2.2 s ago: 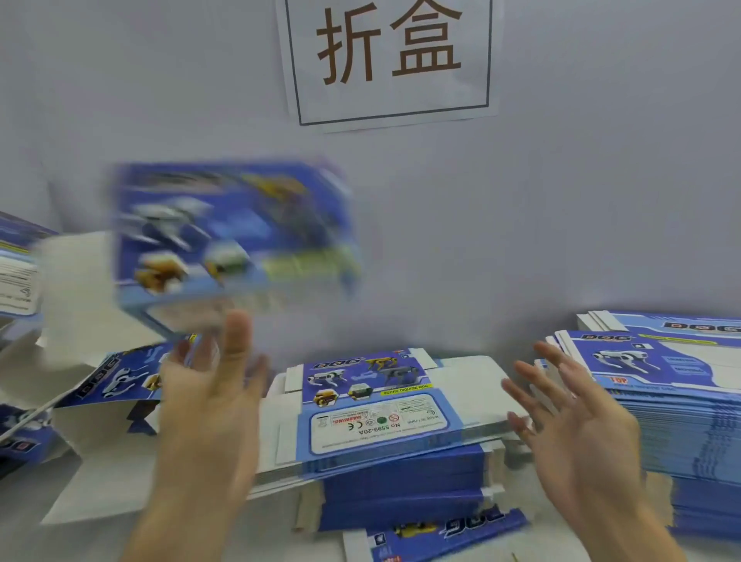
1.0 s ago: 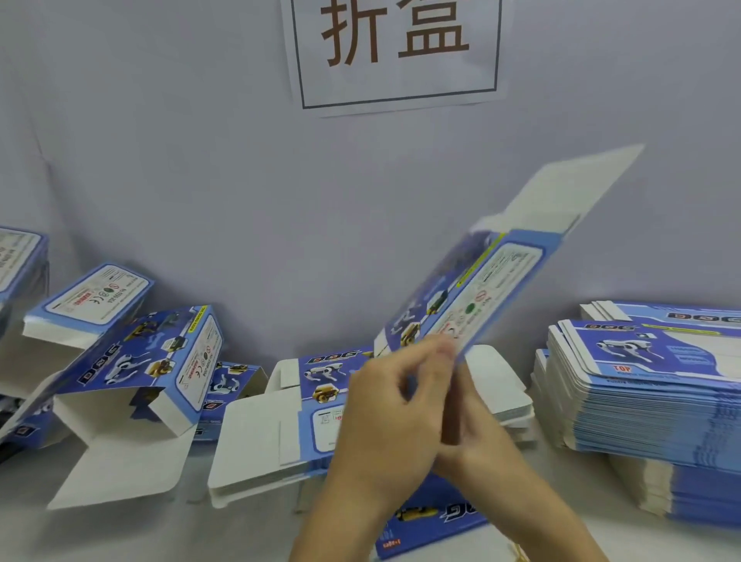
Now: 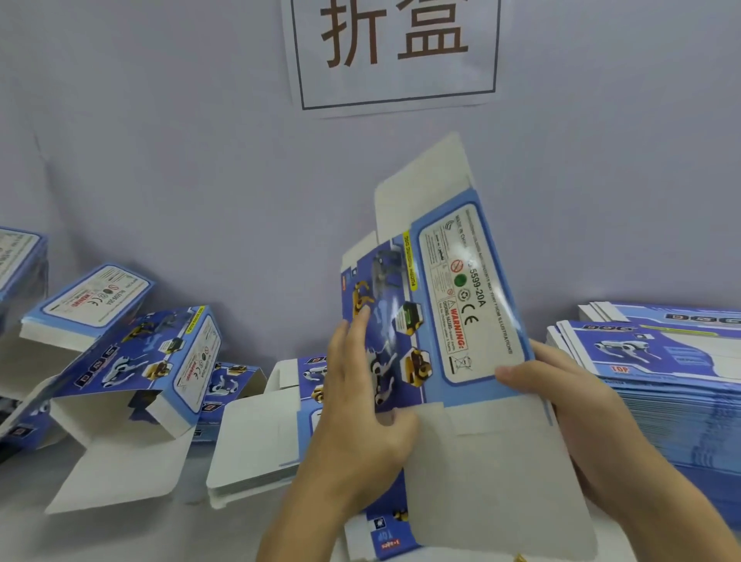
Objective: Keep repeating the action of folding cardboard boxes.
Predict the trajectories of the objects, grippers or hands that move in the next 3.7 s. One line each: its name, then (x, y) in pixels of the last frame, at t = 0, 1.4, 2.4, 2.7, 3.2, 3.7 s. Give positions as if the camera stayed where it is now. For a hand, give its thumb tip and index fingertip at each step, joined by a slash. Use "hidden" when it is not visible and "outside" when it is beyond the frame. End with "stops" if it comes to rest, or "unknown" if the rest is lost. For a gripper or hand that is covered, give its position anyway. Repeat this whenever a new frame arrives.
blue toy dog cardboard box: (434, 324) (430, 311) (363, 405) (428, 407) (444, 412) (435, 420)
left hand: (407, 404)/(376, 302) (385, 350)/(389, 299) (316, 316)/(328, 314) (361, 308)/(374, 281) (387, 321)/(381, 266) (345, 290)/(342, 231)
right hand: (502, 381)/(464, 344) (526, 319)/(443, 337) (405, 410)/(409, 354) (499, 338)/(513, 254) (493, 344)/(521, 258) (484, 327)/(495, 243)

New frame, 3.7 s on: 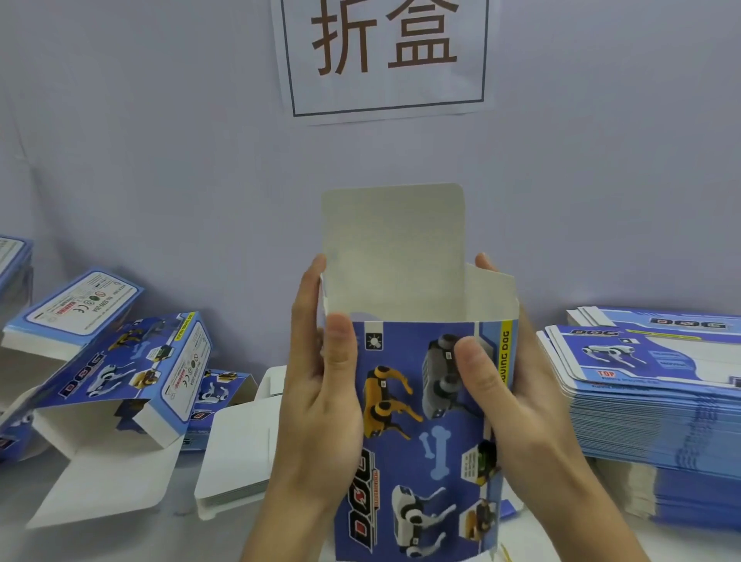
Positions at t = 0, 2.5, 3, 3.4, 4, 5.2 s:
blue toy dog cardboard box: (423, 429) (393, 482) (400, 492) (404, 491) (427, 409) (420, 452)
left hand: (334, 300)/(331, 241) (374, 402)/(386, 362) (373, 359)/(380, 320) (375, 356)/(389, 330) (385, 287)/(370, 242) (359, 330)/(366, 285)
right hand: (471, 335)/(482, 252) (468, 332)/(450, 321) (464, 342)/(453, 321) (461, 350)/(457, 343) (534, 278)/(508, 241) (476, 327)/(469, 299)

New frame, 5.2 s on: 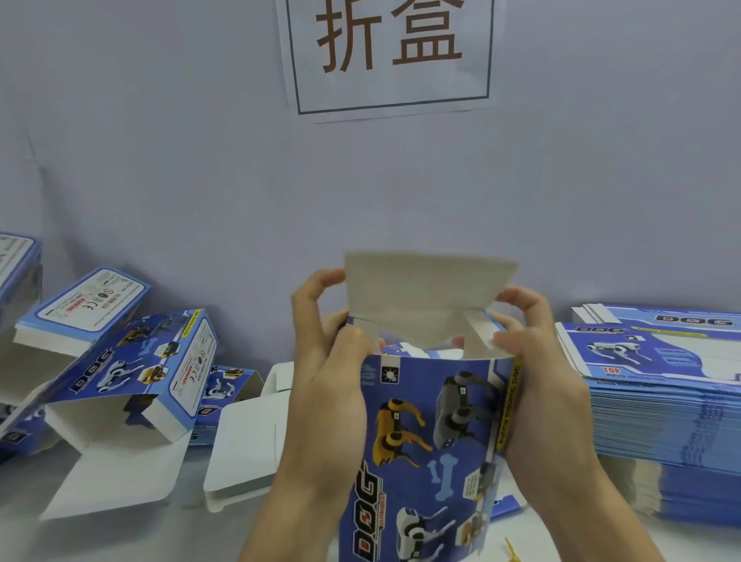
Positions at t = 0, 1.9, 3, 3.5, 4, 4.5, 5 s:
blue toy dog cardboard box: (426, 446) (434, 428) (430, 429) (423, 427) (302, 336) (447, 313) (431, 433)
left hand: (366, 326)/(373, 281) (442, 355)/(426, 314) (418, 358)/(415, 338) (424, 366)/(397, 334) (195, 301)/(168, 339) (354, 330)/(346, 335) (396, 335)/(379, 298)
right hand: (481, 323)/(474, 295) (497, 309)/(473, 322) (498, 343)/(480, 320) (475, 339)/(461, 332) (454, 329)/(436, 346) (505, 307)/(496, 297) (456, 337)/(494, 261)

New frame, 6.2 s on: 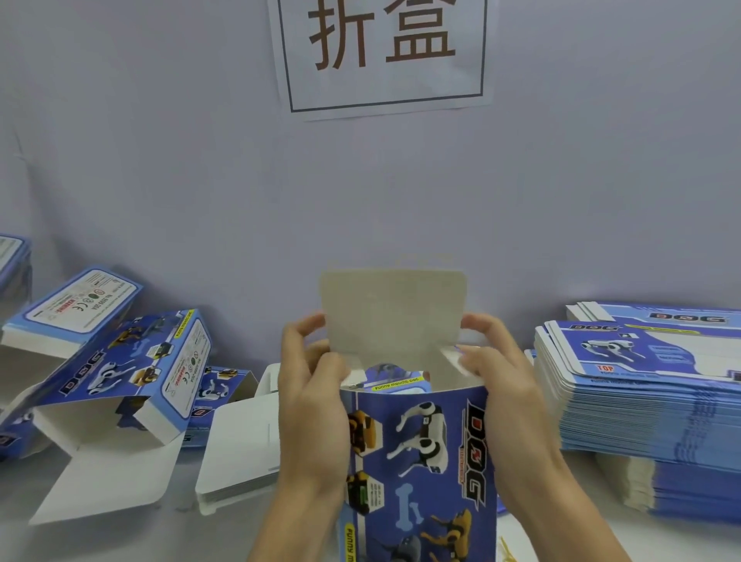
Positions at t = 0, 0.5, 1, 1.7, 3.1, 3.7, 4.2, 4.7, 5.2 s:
blue toy dog cardboard box: (417, 469) (416, 460) (419, 458) (447, 427) hidden hidden hidden hidden hidden
blue toy dog cardboard box: (261, 426) (261, 426) (261, 426) (261, 426) (362, 404) (339, 304) (429, 332) (413, 344) (401, 328)
left hand: (337, 349)/(350, 320) (349, 367)/(392, 360) (389, 386)/(397, 362) (443, 472)/(382, 337) (381, 449)/(368, 404) (316, 327)/(322, 325) (400, 393)/(439, 319) (382, 411)/(367, 290) (381, 413)/(378, 301)
right hand: (459, 345)/(438, 330) (466, 361)/(447, 353) (455, 393)/(438, 345) (550, 319)/(496, 312) (466, 385)/(448, 389) (447, 372)/(432, 355) (413, 389)/(416, 332) (449, 410)/(432, 362) (464, 406)/(437, 373)

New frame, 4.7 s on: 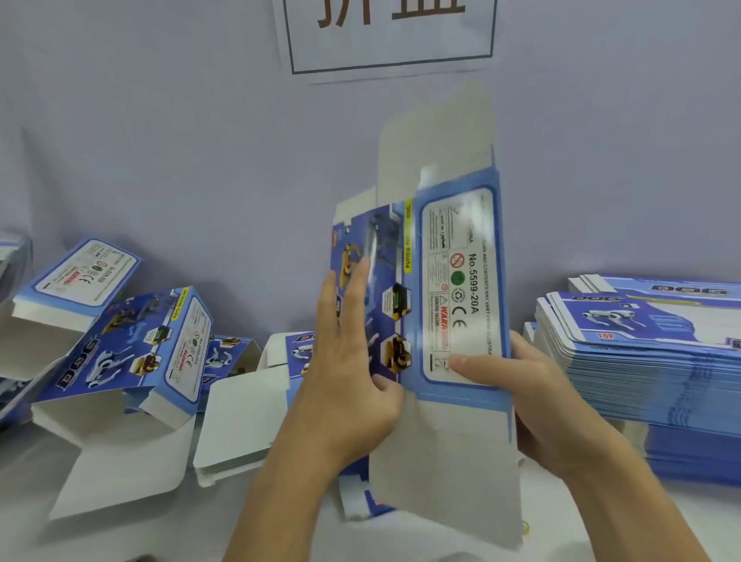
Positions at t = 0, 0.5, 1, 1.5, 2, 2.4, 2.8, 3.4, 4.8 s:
blue toy dog cardboard box: (419, 301) (411, 285) (398, 259) (400, 266) (493, 285) (458, 308) (421, 328) (410, 335) (428, 362)
left hand: (386, 373)/(372, 252) (385, 375)/(383, 264) (354, 322)/(345, 281) (365, 350)/(330, 266) (406, 376)/(404, 271) (343, 265)/(382, 308) (315, 291)/(341, 272) (350, 274)/(375, 270) (386, 275)/(358, 219)
right hand: (453, 369)/(436, 325) (468, 363)/(441, 333) (439, 370)/(434, 281) (514, 406)/(455, 249) (543, 252)/(491, 248) (500, 303)/(477, 292) (486, 285)/(466, 284) (531, 267)/(460, 262) (467, 288)/(474, 225)

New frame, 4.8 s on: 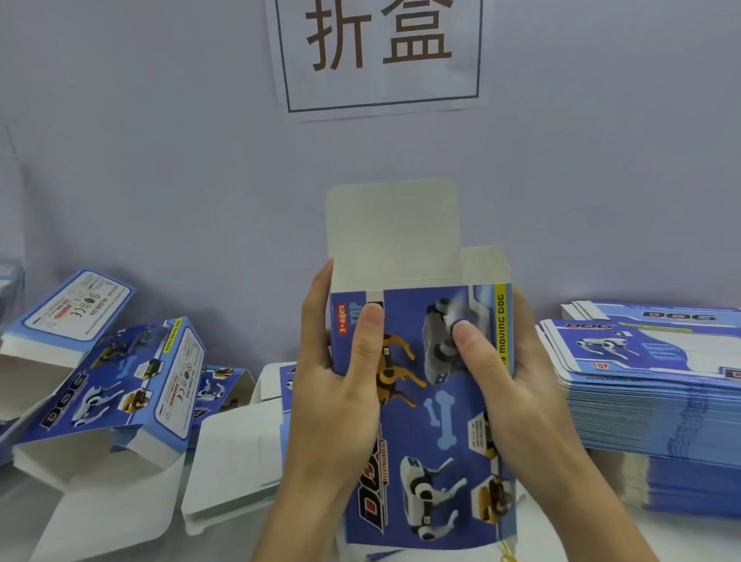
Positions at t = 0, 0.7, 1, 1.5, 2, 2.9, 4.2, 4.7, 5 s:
blue toy dog cardboard box: (423, 406) (429, 433) (425, 438) (414, 425) (419, 421) (424, 421) (420, 424) (410, 424) (424, 429)
left hand: (380, 316)/(352, 258) (362, 325)/(381, 328) (350, 321)/(364, 289) (353, 333)/(364, 309) (430, 351)/(396, 317) (391, 340)/(395, 309) (359, 316)/(377, 313) (343, 318)/(360, 307) (371, 318)/(387, 319)
right hand: (460, 328)/(465, 263) (494, 325)/(476, 313) (483, 331)/(459, 289) (479, 335)/(454, 313) (493, 340)/(460, 321) (473, 342)/(463, 317) (462, 336)/(458, 315) (457, 337)/(465, 326) (483, 333)/(486, 353)

